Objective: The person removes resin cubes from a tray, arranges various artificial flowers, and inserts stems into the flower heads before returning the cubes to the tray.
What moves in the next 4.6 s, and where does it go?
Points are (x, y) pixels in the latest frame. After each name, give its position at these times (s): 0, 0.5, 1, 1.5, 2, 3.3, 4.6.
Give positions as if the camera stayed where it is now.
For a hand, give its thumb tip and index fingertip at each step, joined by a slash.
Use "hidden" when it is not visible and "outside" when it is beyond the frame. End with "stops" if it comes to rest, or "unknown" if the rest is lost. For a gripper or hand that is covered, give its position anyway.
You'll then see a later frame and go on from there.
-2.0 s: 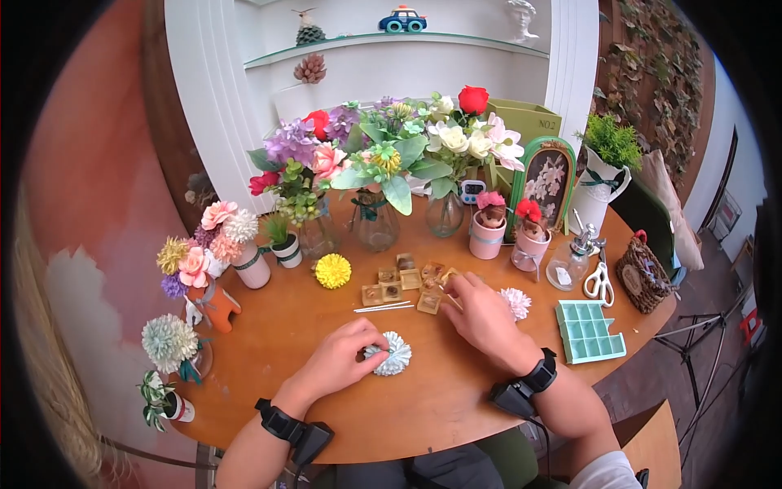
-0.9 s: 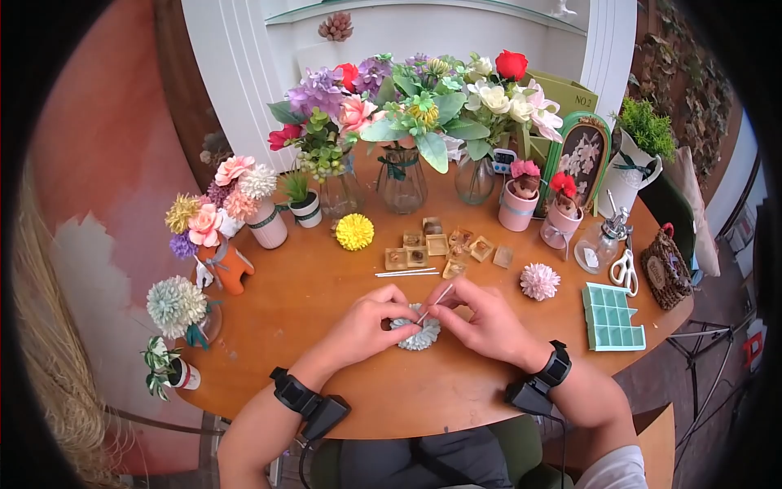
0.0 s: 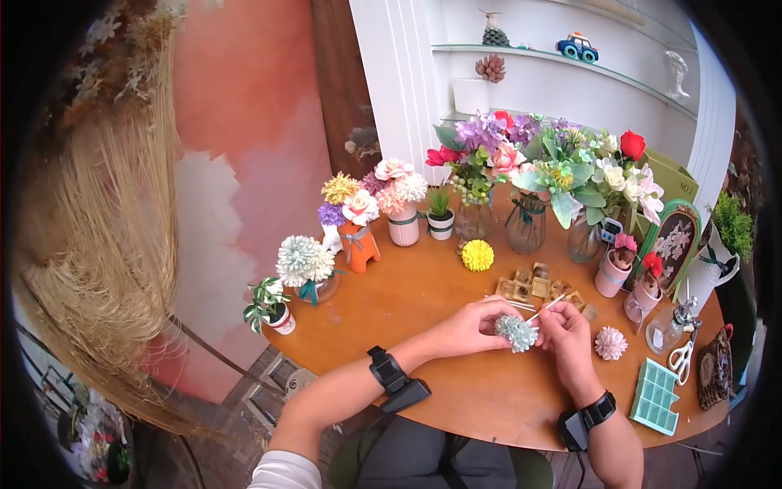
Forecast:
pale blue pompom flower head: (516, 333) (272, 188) (268, 202) (290, 172) (320, 187) (333, 197) (333, 197)
pale pink pompom flower head: (610, 344) (610, 344) (610, 344) (610, 344) (610, 344) (572, 333) (496, 339)
thin white stem stick: (546, 307) (292, 222) (286, 225) (315, 187) hidden hidden hidden
thin white stem stick: (522, 308) (522, 308) (522, 308) (522, 308) (522, 308) (522, 308) (517, 325)
left hand: (510, 347)/(520, 321) (259, 176)/(270, 183) (257, 190)/(264, 200) (276, 164)/(287, 170) (310, 174)/(316, 185) (490, 304)/(491, 304) (498, 335)/(496, 329)
right hand: (544, 309)/(542, 310) (537, 315)/(533, 319) (535, 318)/(533, 321) (536, 319)/(534, 321) (537, 320)/(535, 321) (571, 345)/(580, 324) (532, 331)/(530, 321)

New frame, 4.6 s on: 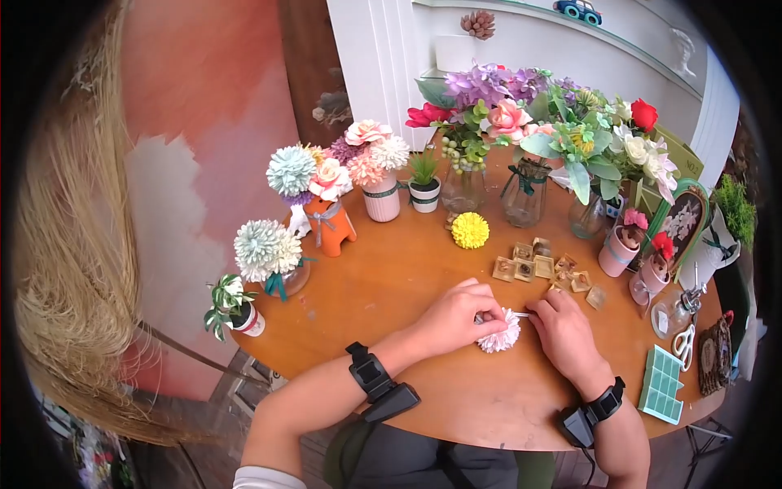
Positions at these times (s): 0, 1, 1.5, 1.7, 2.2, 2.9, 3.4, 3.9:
pale pink pompom flower head: (499, 331) (504, 343) (505, 343) (504, 344) (505, 347) (420, 213) (337, 124) (346, 137)
thin white stem stick: (523, 314) (539, 306) (539, 309) (531, 317) (526, 311) hidden hidden hidden
left hand: (501, 328)/(499, 320) (501, 342)/(506, 332) (502, 343)/(506, 333) (504, 344)/(505, 334) (504, 344)/(506, 334) (408, 215)/(406, 206) (316, 113)/(321, 133) (332, 127)/(335, 144)
right hand: (538, 319)/(535, 308) (535, 313)/(537, 308) (530, 320)/(535, 310) (526, 328)/(528, 319) (522, 324)/(523, 316) (539, 301)/(532, 293) (535, 306)/(531, 299) (534, 309)/(530, 302)

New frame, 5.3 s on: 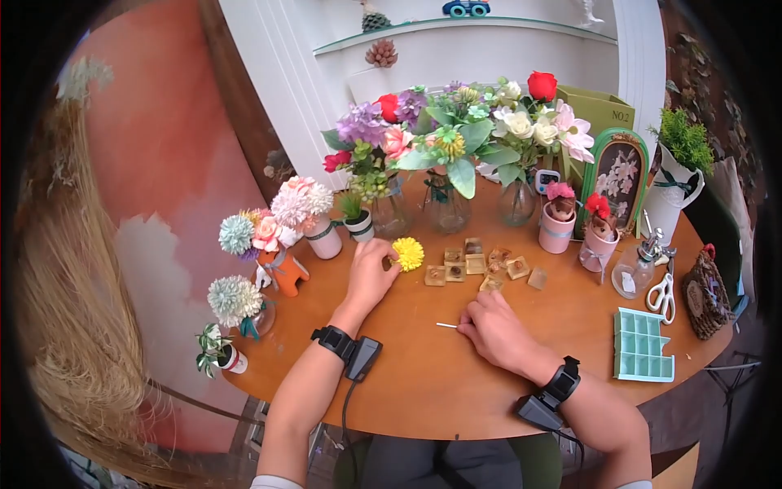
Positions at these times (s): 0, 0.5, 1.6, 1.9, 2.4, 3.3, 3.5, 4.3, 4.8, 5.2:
yellow pompom flower head: (407, 254) (409, 298) (432, 344) (432, 345) (437, 340) (404, 314) (242, 287) (182, 259) (192, 256) (209, 264)
thin white stem stick: (448, 325) (457, 301) (455, 323) (455, 323) (449, 339) (425, 277) (360, 277) (205, 274) (212, 272) hidden
left hand: (396, 264)/(392, 255) (407, 307)/(402, 291) (436, 358)/(443, 336) (437, 358)/(442, 336) (435, 346)/(442, 339) (382, 326)/(384, 305) (221, 287)/(229, 280) (169, 258)/(181, 257) (173, 254)/(184, 256) (192, 258)/(201, 265)
right hand: (463, 328)/(468, 323) (466, 314)/(467, 304) (454, 325)/(460, 313) (454, 325)/(459, 313) (442, 346)/(435, 338) (472, 290)/(471, 280) (467, 294)/(465, 288) (458, 308)/(457, 302) stops

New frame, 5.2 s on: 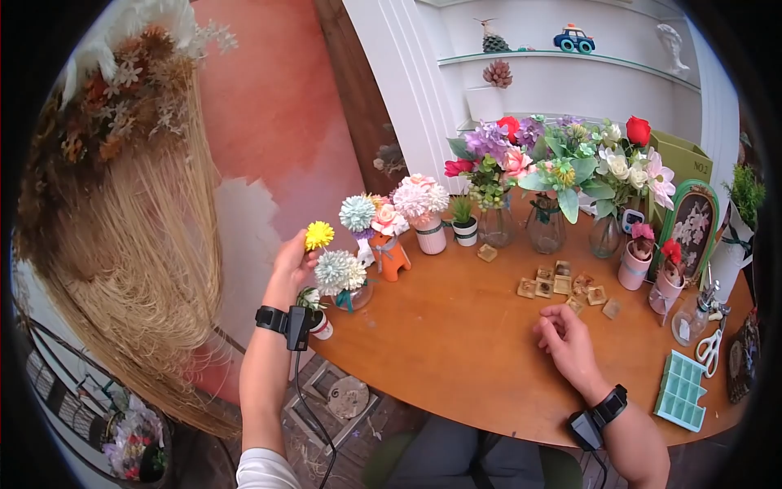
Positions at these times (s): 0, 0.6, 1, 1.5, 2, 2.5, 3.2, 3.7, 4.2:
yellow pompom flower head: (319, 235) (321, 238) (333, 251) stops
amber resin cube: (486, 253) (486, 253) (486, 253) (486, 253) (488, 253) (517, 268) (526, 277) stops
plain amber resin cube: (562, 285) (562, 285) (562, 285) (562, 285) (562, 285) (552, 288) (530, 315) (526, 315) (526, 329)
amber resin cube with pale petal: (574, 304) (574, 304) (574, 304) (574, 304) (569, 306) (558, 309) (530, 335) (526, 327) (537, 333)
cloudy amber resin cube: (611, 308) (611, 308) (611, 308) hidden hidden hidden hidden hidden (563, 334)
amber resin cube with reddish bud: (583, 282) (583, 282) (583, 282) (583, 282) (584, 282) (566, 289) (539, 299) (531, 296) (531, 297)
left hand: (304, 226)/(311, 234) (310, 229)/(310, 237) (323, 240)/(317, 246) (416, 289)/(414, 269) (504, 285)/(484, 245) (530, 311)/(520, 267) (525, 327)/(526, 285) (520, 326)/(526, 300) (523, 343)/(536, 317)
right hand: (543, 320)/(542, 316) (542, 323)/(542, 318) (541, 324)/(541, 319) (568, 315)/(574, 297) (560, 315)/(583, 279) (546, 322)/(559, 281) (531, 332)/(544, 290) (550, 332)/(553, 305) (554, 345)/(554, 319)

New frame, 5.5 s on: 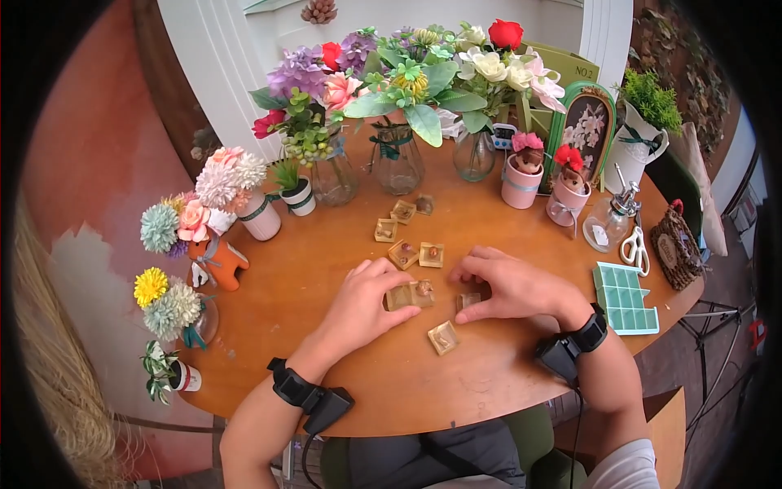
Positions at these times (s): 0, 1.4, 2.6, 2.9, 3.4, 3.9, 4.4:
amber resin cube with pink bud: hidden hidden hidden (373, 300) (372, 298) (388, 298) (389, 297)
amber resin cube with pale petal: (444, 337) (450, 316) (425, 347) stops
cloudy amber resin cube: (469, 301) (447, 291) (449, 290) (448, 292) hidden hidden hidden
left hand: (414, 311)/(409, 283) (412, 311)/(409, 280) (418, 316)/(414, 282) (381, 330)/(386, 284) (382, 325)/(386, 291) (398, 318)/(397, 286) (404, 313)/(396, 284)
right hand: (459, 315)/(455, 275) (452, 309)/(445, 279) (439, 314)/(439, 280) (433, 318)/(428, 272) (421, 313)/(417, 281) (421, 314)/(423, 287) (426, 324)/(419, 275)

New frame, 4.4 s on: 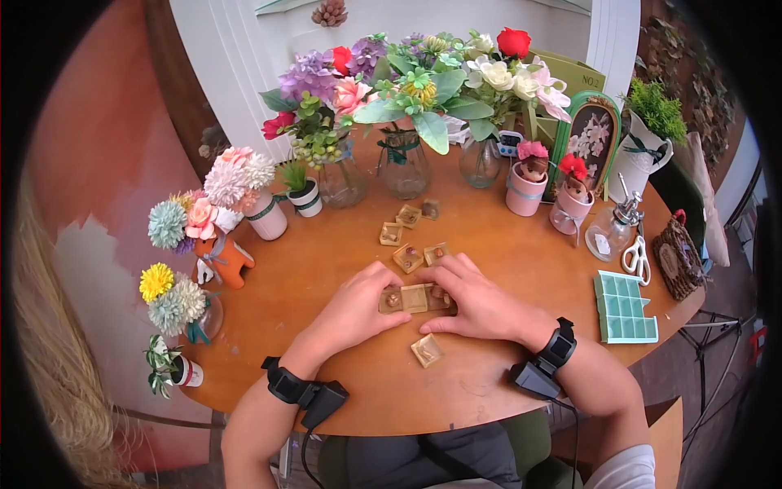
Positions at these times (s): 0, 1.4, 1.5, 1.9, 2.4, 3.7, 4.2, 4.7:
cloudy amber resin cube: hidden (463, 287) (461, 291) (460, 292) (460, 292) (499, 268) (492, 281) (480, 286)
left hand: (407, 316)/(399, 287) (414, 311)/(402, 281) (414, 314)/(402, 284) (414, 318)/(404, 285) (409, 325)/(390, 275) (370, 319)/(362, 289) (381, 320)/(376, 290) (387, 319)/(381, 292)
right hand: (428, 327)/(422, 279) (450, 308)/(450, 279) (450, 311)/(450, 282) (449, 312)/(447, 284) (447, 316)/(445, 280) (489, 288)/(494, 259) (496, 298)/(485, 273) (472, 304)/(467, 274)

